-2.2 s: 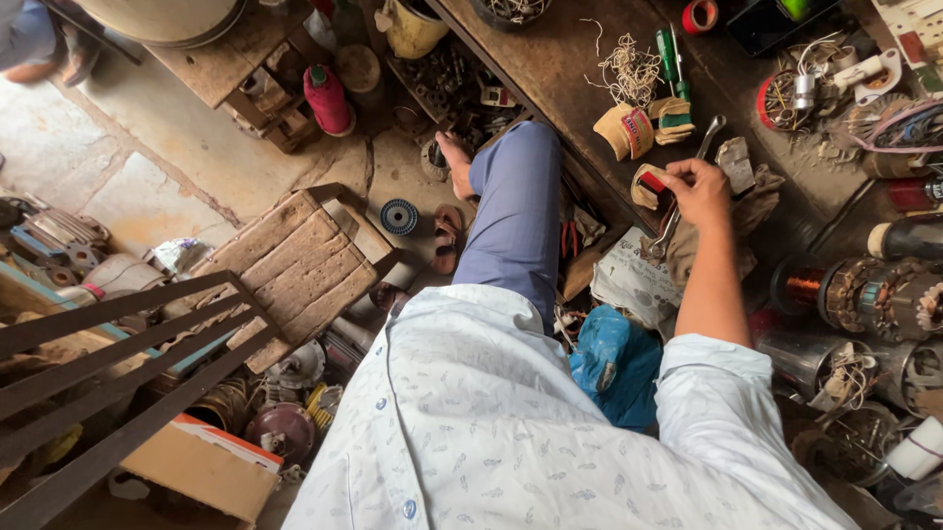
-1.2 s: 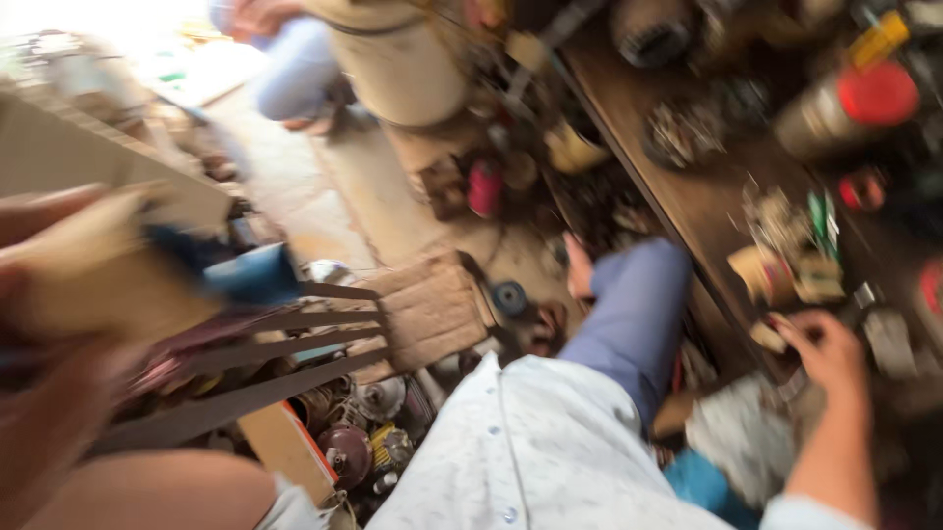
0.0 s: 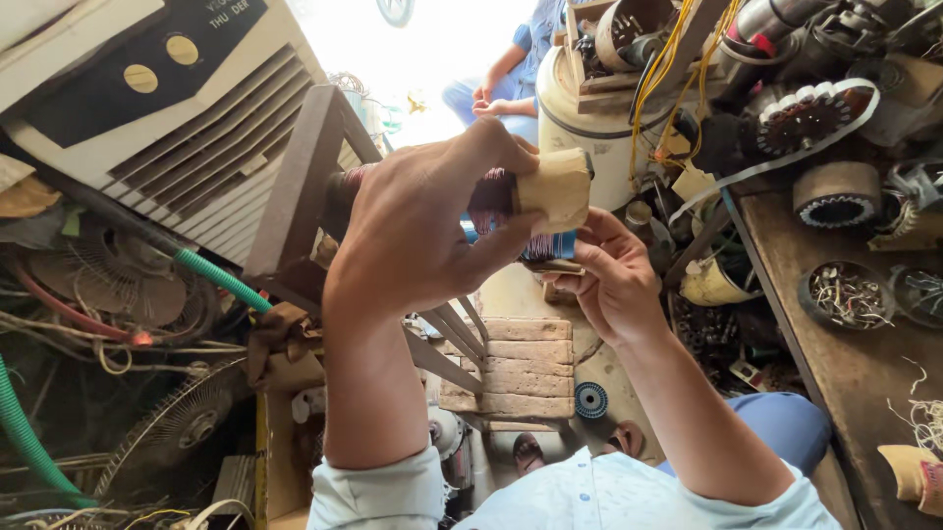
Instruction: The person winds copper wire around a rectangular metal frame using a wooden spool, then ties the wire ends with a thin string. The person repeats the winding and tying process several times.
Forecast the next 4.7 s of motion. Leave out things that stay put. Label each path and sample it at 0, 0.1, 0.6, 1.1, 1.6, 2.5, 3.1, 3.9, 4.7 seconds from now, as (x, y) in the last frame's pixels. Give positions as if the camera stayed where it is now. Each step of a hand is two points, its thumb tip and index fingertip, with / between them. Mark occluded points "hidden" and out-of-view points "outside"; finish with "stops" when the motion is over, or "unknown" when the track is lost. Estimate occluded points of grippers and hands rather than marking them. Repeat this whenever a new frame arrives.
small wooden spool of copper wire: (557, 262) (556, 262) (544, 264) (537, 257) (544, 260) hidden hidden hidden hidden
metal winding frame with wooden former and copper coil: (528, 199) (526, 199) (524, 204) (522, 197) (521, 196) (529, 194) (523, 203) (539, 214) (562, 218)
left hand: (534, 217)/(515, 164) (534, 218)/(515, 164) (542, 217)/(516, 162) (529, 214)/(514, 161) (532, 212)/(513, 159) (534, 211)/(513, 156) (522, 216)/(503, 163) (537, 227)/(528, 159) (550, 233)/(553, 166)
right hand: (580, 242)/(564, 215) (582, 238)/(566, 212) (569, 280)/(558, 223) (536, 273)/(549, 224) (543, 267)/(540, 267) (605, 42)/(607, 82) (601, 384)/(603, 392) (664, 122)/(661, 158) (669, 258)/(664, 277)

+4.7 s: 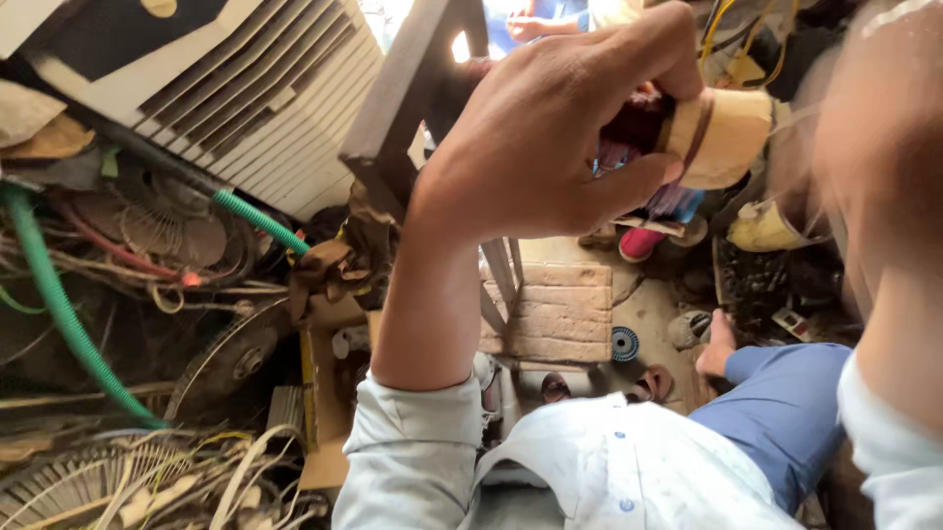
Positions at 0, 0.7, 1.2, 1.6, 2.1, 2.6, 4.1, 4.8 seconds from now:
metal winding frame with wooden former and copper coil: (678, 143) (667, 131) (655, 112) (649, 114) (618, 143) (631, 161) (580, 148) (620, 157)
left hand: (659, 162)/(675, 76) (661, 133)/(688, 64) (651, 140)/(666, 64) (658, 149)/(658, 72) (616, 175)/(614, 100) (631, 183)/(629, 104) (583, 181)/(585, 108) (623, 181)/(623, 122)
right hand: (773, 194)/(758, 216) (623, 262)/(623, 272) (681, 283)/(669, 276) (649, 278)/(646, 263) (691, 240)/(707, 215) (726, 147)/(728, 147) (601, 231)/(591, 232) (691, 244)/(692, 234)

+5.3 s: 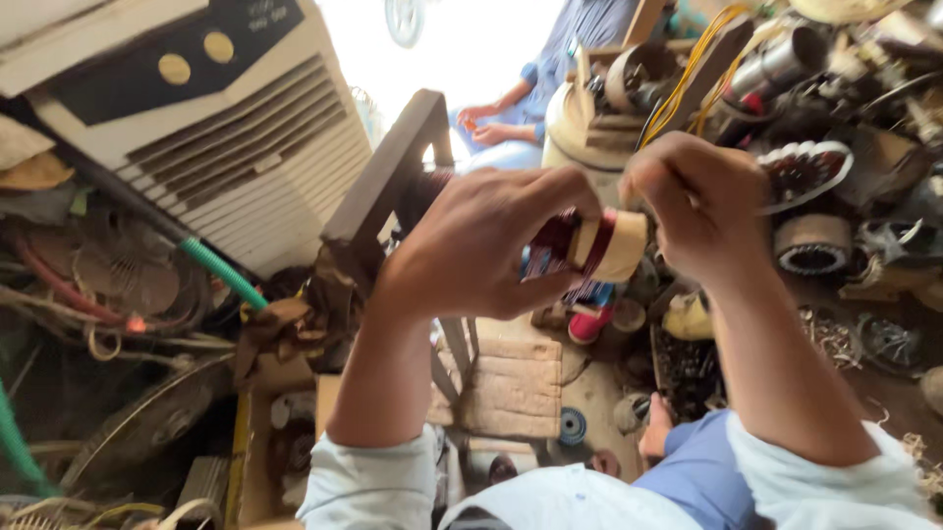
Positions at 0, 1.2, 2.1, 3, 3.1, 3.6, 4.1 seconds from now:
metal winding frame with wooden former and copper coil: (584, 247) (572, 249) (556, 218) (593, 248) (599, 251) (591, 244) (605, 271)
left hand: (574, 262)/(581, 211) (570, 269)/(570, 224) (559, 235)/(559, 191) (584, 276)/(581, 225) (587, 279)/(585, 226) (576, 267)/(587, 224) (599, 285)/(610, 242)
right hand: (623, 254)/(636, 239) (578, 392)/(567, 398) (539, 399)/(541, 401) (562, 358)/(547, 343) (612, 410)/(581, 397) (619, 387)/(613, 383) (639, 338)/(642, 346)

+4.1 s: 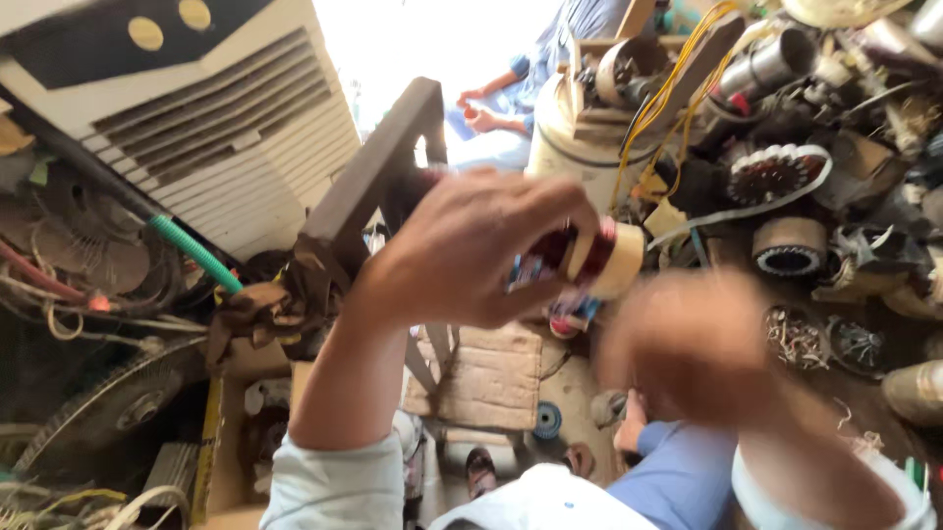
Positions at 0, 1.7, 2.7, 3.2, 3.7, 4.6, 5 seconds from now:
metal winding frame with wooden former and copper coil: (579, 256) (562, 244) (550, 238) (538, 233) (537, 216) (539, 221) (555, 240)
left hand: (573, 271)/(585, 227) (558, 259)/(566, 222) (547, 266)/(550, 216) (520, 248)/(532, 211) (523, 234)/(538, 190) (528, 240)/(543, 188) (542, 262)/(556, 206)
right hand: (612, 328)/(615, 336) (563, 261)/(555, 252) (514, 358)/(528, 307) (511, 339)/(508, 329) (520, 382)/(528, 360) (507, 302)/(510, 317) (555, 266)/(557, 266)

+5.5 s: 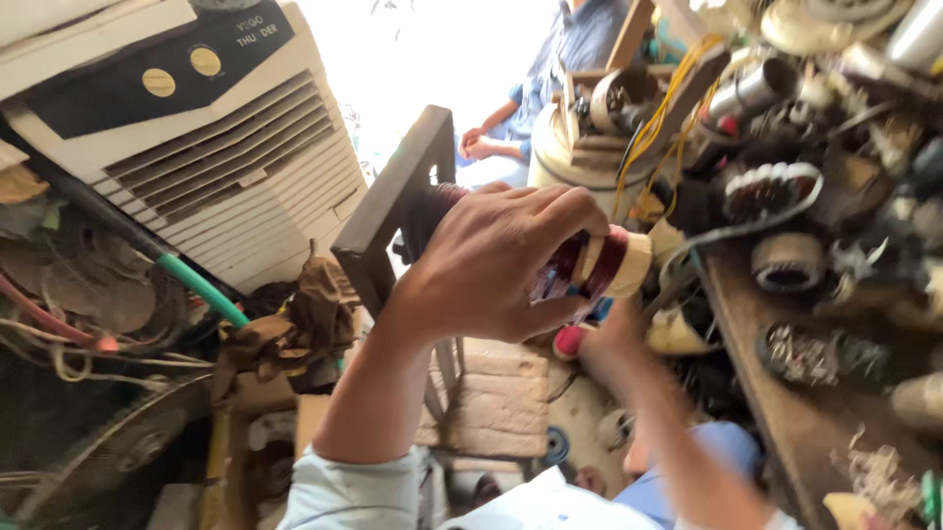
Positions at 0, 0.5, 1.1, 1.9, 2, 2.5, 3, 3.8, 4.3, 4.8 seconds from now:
metal winding frame with wooden former and copper coil: (589, 262) (585, 251) (566, 250) (579, 285) (562, 271) (575, 265) (579, 271) (580, 261) (580, 257) (587, 265)
left hand: (585, 284)/(590, 234) (572, 272)/(584, 230) (548, 266)/(563, 225) (553, 303)/(568, 253) (545, 294)/(557, 246) (573, 287)/(581, 239) (566, 282)/(592, 237) (564, 284)/(580, 227) (564, 271)/(580, 227) (570, 288)/(584, 232)
right hand: (555, 311)/(559, 290) (546, 309)/(549, 306) (537, 396)/(538, 400) (592, 278)/(602, 259) (541, 335)/(535, 327) (561, 305)/(555, 312) (539, 299)/(539, 302) (667, 277)/(635, 290) (648, 297)/(644, 291) (642, 298)/(652, 287)

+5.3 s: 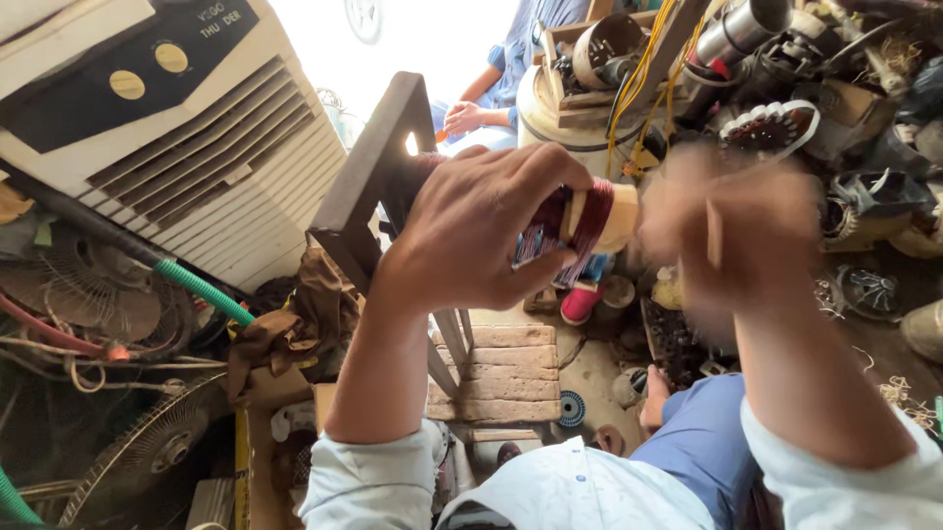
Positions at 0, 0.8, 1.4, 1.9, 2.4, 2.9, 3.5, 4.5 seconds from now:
small wooden spool of copper wire: (715, 236) (637, 336) (586, 401) (558, 394) hidden hidden hidden hidden
metal winding frame with wooden former and copper coil: (575, 221) (539, 188) (542, 186) (539, 179) (534, 169) (540, 168) (566, 189) (577, 188)
left hand: (554, 247)/(569, 183) (542, 219)/(541, 151) (548, 219)/(541, 152) (541, 204)/(533, 151) (537, 197)/(535, 134) (542, 196)/(536, 128) (555, 208)/(553, 147) (567, 224)/(566, 138)
right hand: (672, 235)/(662, 261) (522, 307)/(521, 322) (552, 367)/(554, 378) (549, 370)/(551, 379) (519, 359)/(524, 369) (544, 295)/(533, 314) (643, 125)/(648, 107) (694, 118)/(685, 135)

